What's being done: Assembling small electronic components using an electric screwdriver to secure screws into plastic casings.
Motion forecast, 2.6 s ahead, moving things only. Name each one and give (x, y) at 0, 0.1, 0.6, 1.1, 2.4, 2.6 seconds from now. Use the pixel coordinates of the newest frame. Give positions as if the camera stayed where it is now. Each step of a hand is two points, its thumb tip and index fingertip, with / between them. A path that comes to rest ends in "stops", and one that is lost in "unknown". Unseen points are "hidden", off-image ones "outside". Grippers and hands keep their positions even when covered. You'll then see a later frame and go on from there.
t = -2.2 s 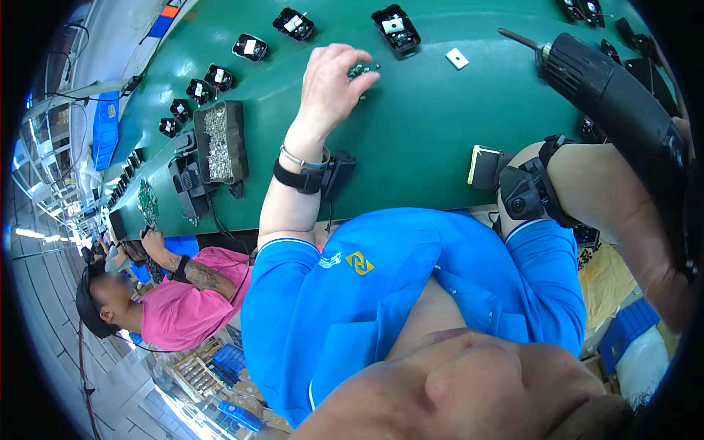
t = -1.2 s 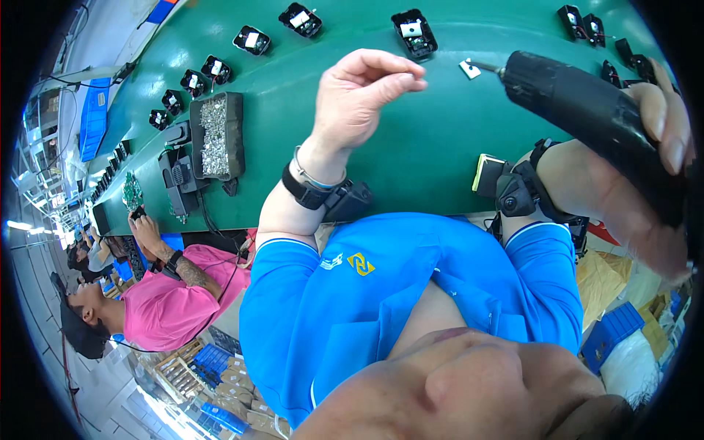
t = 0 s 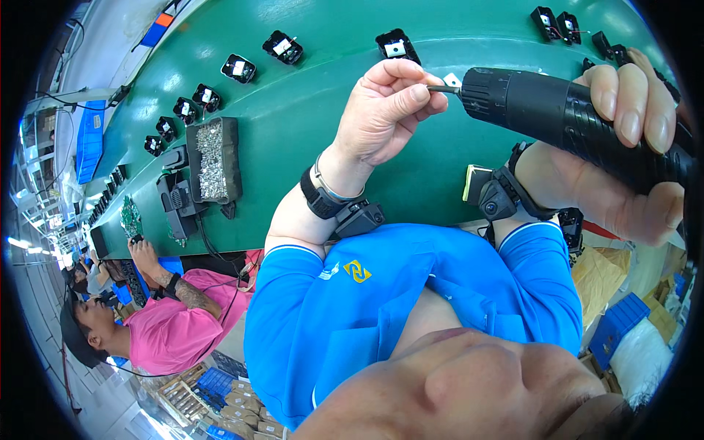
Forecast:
black electric screwdriver: (561, 112) (561, 111) (578, 105) (559, 97) (500, 113) (496, 116)
black plastic casing with metal plate: (397, 47) (397, 47) (401, 48) (424, 78) (418, 103) (417, 106)
small silver screw: (426, 88) (427, 86) (447, 70) (428, 78) hidden hidden
left hand: (410, 88)/(415, 69) (415, 88)/(417, 60) (406, 75)/(384, 22) (426, 110)/(403, 40) (420, 131)/(406, 69) (418, 135)/(409, 73)

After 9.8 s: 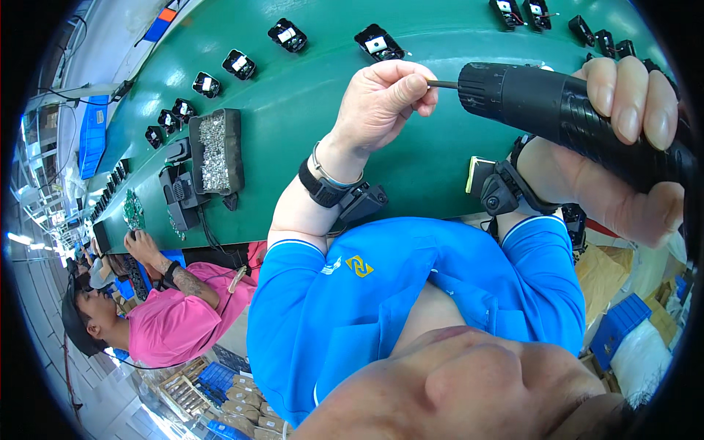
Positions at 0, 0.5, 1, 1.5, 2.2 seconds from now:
black electric screwdriver: (556, 108) (559, 118) (569, 98) (547, 69) (521, 63)
black plastic casing with metal plate: (380, 44) (380, 44) (382, 48) (413, 56) (429, 73)
small silver screw: (427, 84) (434, 76) (443, 68) (425, 61) (408, 67)
left hand: (411, 77)/(430, 79) (429, 94)/(441, 98) (394, 76)/(363, 24) (422, 86)/(395, 15) (427, 105)/(421, 30)
right hand: (668, 205)/(678, 148) (668, 204)/(675, 144) (672, 188)/(675, 125) (650, 143)/(633, 70) (631, 129)/(614, 43)

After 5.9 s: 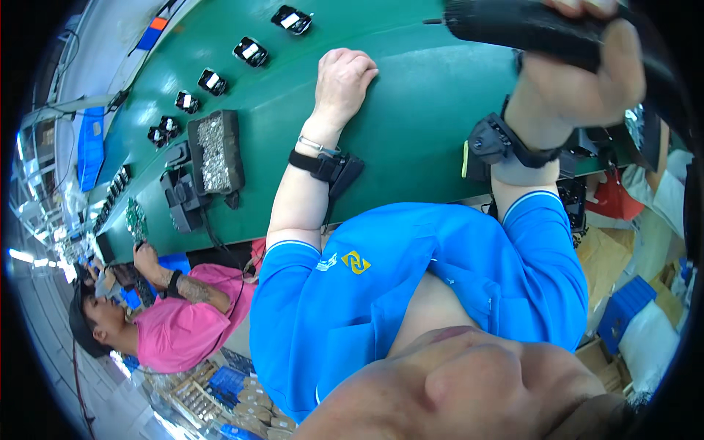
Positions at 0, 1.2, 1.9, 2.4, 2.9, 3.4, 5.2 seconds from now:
black electric screwdriver: (544, 27) (467, 28) (462, 49) (523, 65) (616, 83) (601, 63) (517, 54)
black plastic casing with metal plate: outside outside outside outside outside (437, 12) (367, 50)
small silver screw: hidden (367, 62) (368, 69) (371, 51) outside outside (386, 49)
left hand: (378, 70)/(376, 65) (347, 68)/(364, 60) (350, 65)/(375, 66) (356, 56)/(385, 44) (449, 14)/outside (447, 44)/outside (426, 95)/(385, 15)

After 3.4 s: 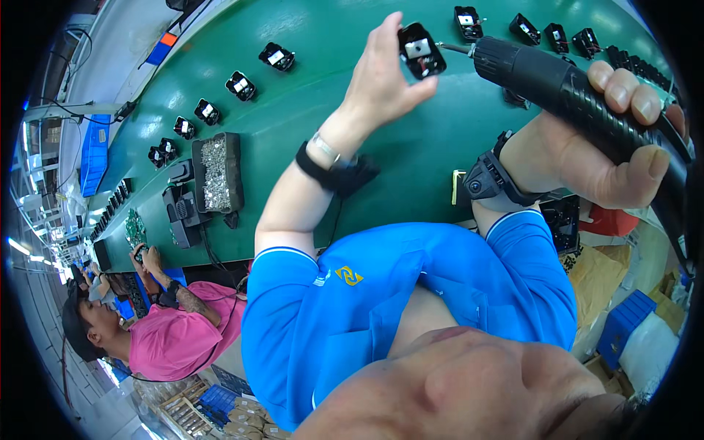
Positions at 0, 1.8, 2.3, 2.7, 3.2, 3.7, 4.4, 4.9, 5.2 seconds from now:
black electric screwdriver: (563, 90) (481, 91) (434, 91) (485, 92) (491, 92) (483, 91) (462, 92) (455, 99) (454, 101)
black plastic casing with metal plate: (420, 52) (371, 95) (371, 104) (369, 98) (304, 56) (287, 61) stops
small silver screw: (439, 44) (371, 90) hidden hidden hidden hidden hidden hidden hidden
left hand: (432, 79)/(400, 15) (410, 129)/(373, 57) (410, 135)/(386, 65) (398, 120)/(383, 61) (320, 67)/(292, 39) (373, 116)/(370, 109) (356, 107)/(356, 87) (364, 110)/(369, 96) (364, 112)/(376, 101)

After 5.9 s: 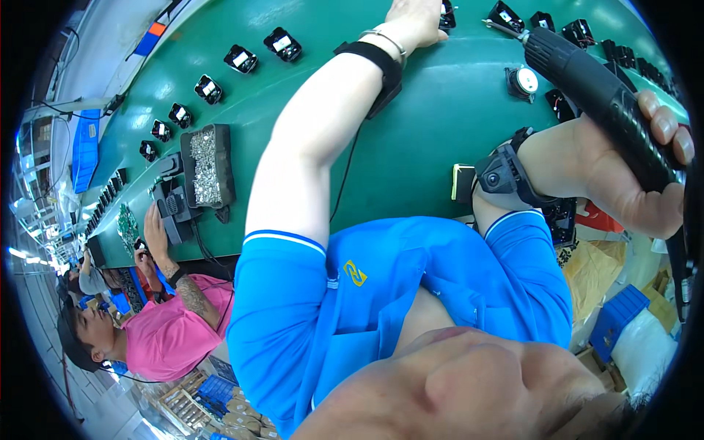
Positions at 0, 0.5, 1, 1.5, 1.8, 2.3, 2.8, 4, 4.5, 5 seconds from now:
black electric screwdriver: (600, 93) (569, 84) (491, 71) (476, 72) (475, 72) (455, 79) (503, 81) (484, 72) (486, 71) hidden
black plastic casing with metal plate: (445, 15) (426, 32) (370, 76) (377, 81) (376, 82) (375, 91) (338, 52) (296, 54) stops
small silver screw: (486, 22) (450, 34) (371, 64) (363, 72) (362, 74) hidden hidden hidden hidden hidden
left hand: (441, 34)/outside (433, 58)/(419, 7) (396, 108)/(361, 34) (401, 116)/(368, 39) (400, 116)/(369, 39) (399, 123)/(379, 46) (356, 71)/(342, 28) (359, 102)/(359, 96) (348, 92)/(348, 81) (344, 94)/(342, 86)

